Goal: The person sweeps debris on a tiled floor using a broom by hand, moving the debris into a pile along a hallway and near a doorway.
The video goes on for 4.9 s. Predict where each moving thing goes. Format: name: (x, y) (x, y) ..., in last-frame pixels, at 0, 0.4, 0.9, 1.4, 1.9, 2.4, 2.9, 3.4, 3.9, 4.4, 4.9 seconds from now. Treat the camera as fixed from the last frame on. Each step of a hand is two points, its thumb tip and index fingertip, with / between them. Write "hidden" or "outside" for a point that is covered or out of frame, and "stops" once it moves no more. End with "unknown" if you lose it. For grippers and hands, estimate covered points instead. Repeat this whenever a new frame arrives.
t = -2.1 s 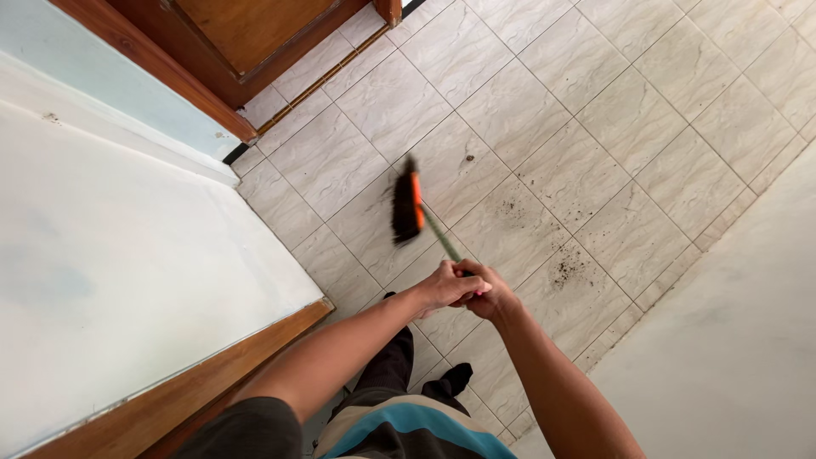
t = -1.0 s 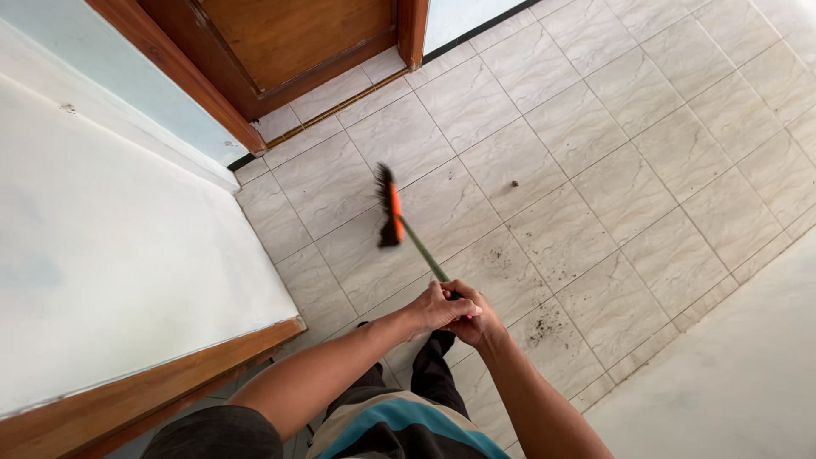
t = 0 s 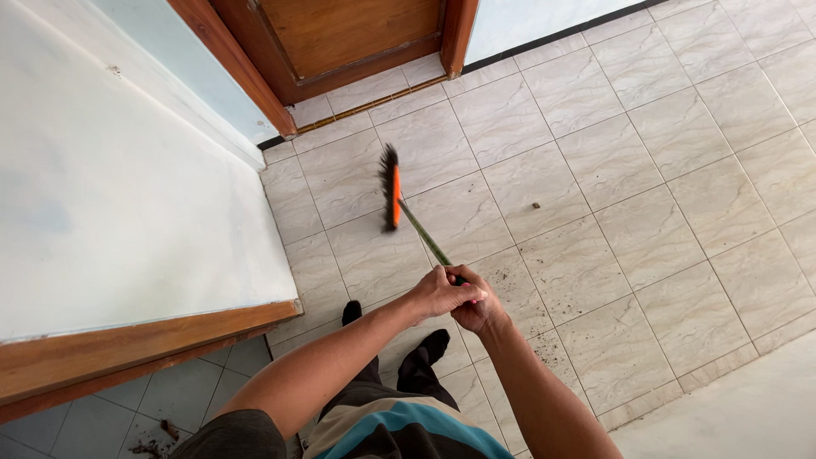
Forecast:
broom with green handle, orange head and black bristles: (407, 212) (482, 213) (320, 176) (418, 189) (372, 165) (476, 188) (580, 149) (585, 179) (570, 202) (511, 150) (494, 152)
left hand: (482, 298)/(463, 294) (466, 291)/(467, 283) (375, 258)/(364, 246) (408, 260)/(416, 252) (393, 265)/(389, 248) (450, 266)/(455, 268) (519, 196)/(496, 183) (462, 216)/(458, 214) (513, 213)/(497, 216) (475, 150)/(463, 148) (455, 151)/(449, 143)
right hand: (457, 269)/(446, 272) (463, 266)/(454, 272) (367, 237)/(356, 241) (415, 241)/(406, 245) (390, 239)/(381, 243) (447, 264)/(439, 262) (317, 269)/(356, 247) (560, 210)/(549, 217) (542, 199)/(527, 199) (806, 285)/(810, 272) (748, 240)/(741, 234)

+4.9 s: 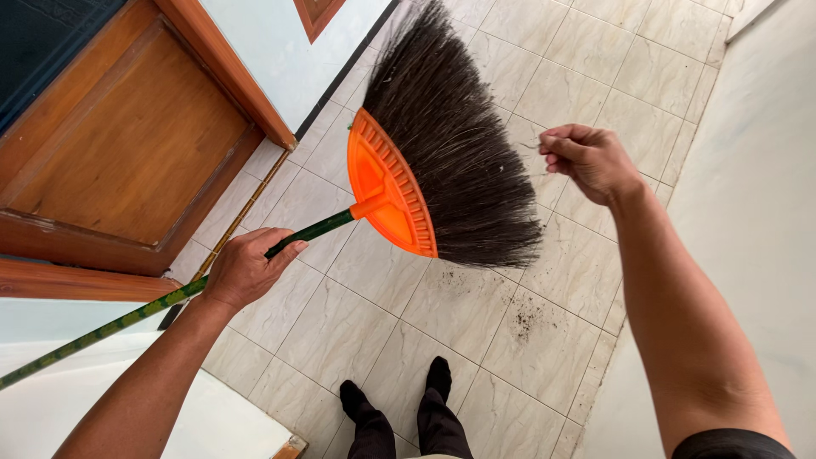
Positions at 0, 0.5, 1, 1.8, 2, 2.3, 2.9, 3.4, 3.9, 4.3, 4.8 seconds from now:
broom with green handle, orange head and black bristles: (337, 221) (328, 233) (336, 244) (349, 247) (360, 240) (360, 233) (363, 241) (363, 257) (358, 249) (348, 199) (357, 237)
left hand: (304, 248)/(296, 242) (299, 257)/(288, 254) (305, 267)/(294, 267) (316, 268)/(300, 262) (328, 261)/(306, 254) (328, 252)/(306, 245) (330, 262)/(312, 254) (332, 273)/(310, 272) (329, 270)/(299, 274) (320, 213)/(305, 256) (329, 243)/(296, 282)
right hand: (553, 140)/(546, 139) (629, 116)/(631, 124) (524, 141)/(519, 142) (586, 111)/(577, 141) (550, 114)/(557, 91) (531, 164)/(529, 164) (528, 131)/(523, 138) (537, 126)/(531, 119) (601, 142)/(598, 146) (585, 145)/(575, 151) (516, 119)/(528, 94)

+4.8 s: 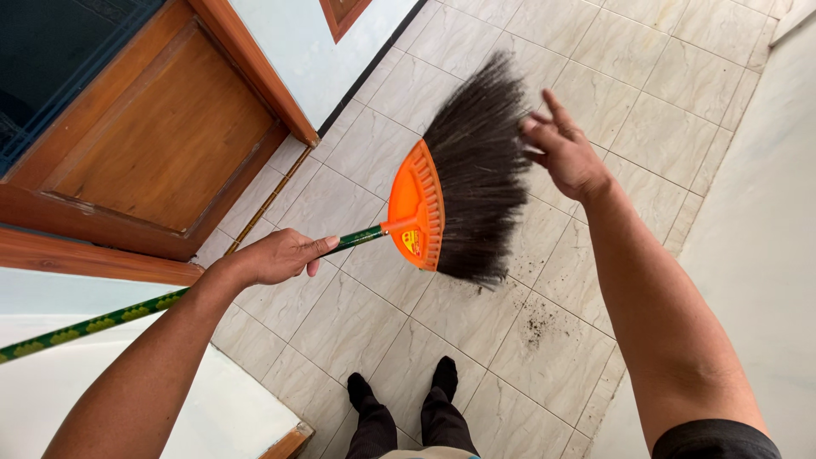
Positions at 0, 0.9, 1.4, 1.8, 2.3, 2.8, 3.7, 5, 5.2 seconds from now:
broom with green handle, orange head and black bristles: (365, 236) (356, 223) (357, 204) (360, 206) (362, 210) (391, 201) (396, 196) (465, 197) (460, 191)
left hand: (337, 241)/(305, 278) (327, 227)/(300, 267) (332, 211)/(309, 255) (335, 213)/(313, 257) (341, 217)/(326, 262) (367, 211)/(356, 254) (376, 213)/(368, 254) (377, 438)/(374, 394) (354, 403)/(363, 394)
right hand: (530, 123)/(546, 96) (552, 159)/(549, 163) (568, 175)/(563, 185) (531, 205)/(529, 209) (502, 202)/(520, 193) (592, 181)/(587, 187) (520, 174)/(542, 150) (461, 207)/(463, 214) (461, 203)/(460, 205)

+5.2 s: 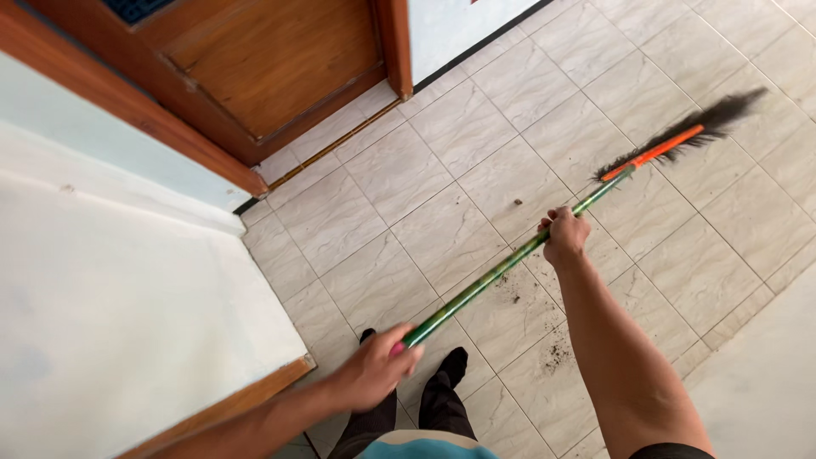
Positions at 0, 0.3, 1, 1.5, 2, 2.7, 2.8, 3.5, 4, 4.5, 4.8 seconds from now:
broom with green handle, orange head and black bristles: (592, 199) (510, 177) (329, 233) (448, 210) (322, 211) (407, 211) (366, 203) (381, 260) (325, 281) (463, 324) (453, 295)
left hand: (422, 351)/(425, 346) (456, 305)/(454, 302) (402, 307)/(395, 314) (439, 301)/(430, 301) (384, 303)/(380, 312) (406, 311)/(396, 314) (395, 309)/(386, 315) (397, 346)/(389, 348) (393, 401)/(381, 413) (467, 438)/(455, 440) (446, 437)/(411, 374)
right hand: (562, 210)/(560, 212) (479, 224)/(477, 226) (365, 274)/(370, 282) (435, 260)/(434, 266) (351, 273)/(351, 269) (392, 274)/(394, 277) (372, 273)/(373, 269) (379, 315)/(377, 326) (358, 352)/(357, 354) (451, 377)/(449, 384) (431, 371)/(429, 374)

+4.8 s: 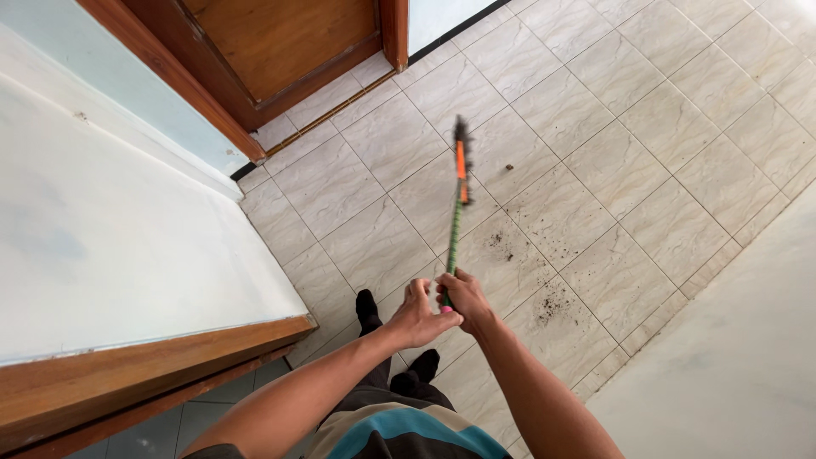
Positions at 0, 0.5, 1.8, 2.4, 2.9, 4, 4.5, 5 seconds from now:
broom with green handle, orange head and black bristles: (458, 204) (361, 193) (404, 145) (334, 86) (475, 100) (481, 30) outside outside
left hand: (461, 320)/(422, 278) (421, 276)/(384, 238) (380, 213)/(386, 184) (363, 164)/(354, 138) (438, 134)/(443, 130) (423, 60)/(437, 61) (399, 20)/(402, 18) (398, 11)/(421, 18)
right hand: (440, 276)/(439, 280) (393, 250)/(384, 257) (396, 198)/(386, 207) (358, 150)/(344, 156) (443, 153)/(436, 156) (440, 91)/(433, 92) (402, 48)/(395, 41) (423, 49)/(414, 48)

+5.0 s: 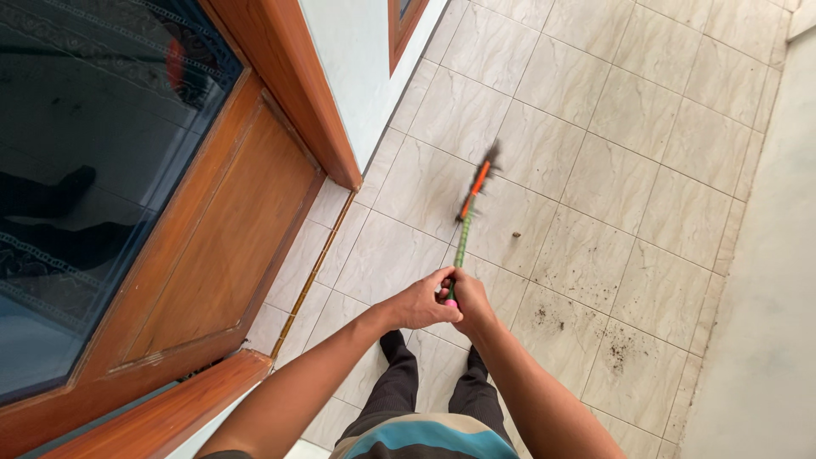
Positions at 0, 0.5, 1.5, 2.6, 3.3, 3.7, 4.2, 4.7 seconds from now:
broom with green handle, orange head and black bristles: (468, 214) (402, 219) (427, 165) (475, 121) (442, 70) (479, 100) (485, 41) (499, 111)
left hand: (457, 318)/(454, 271) (442, 313)/(429, 277) (485, 255)/(463, 220) (523, 177)/(501, 162) (471, 138)/(456, 115) (473, 129)/(473, 127) (480, 90)/(472, 80) (498, 138)/(492, 132)
right hand: (453, 271)/(447, 279) (430, 271)/(423, 277) (454, 223)/(447, 228) (483, 171)/(483, 176) (455, 132)/(450, 134) (461, 140)/(458, 143) (468, 86)/(459, 94) (489, 146)/(480, 153)

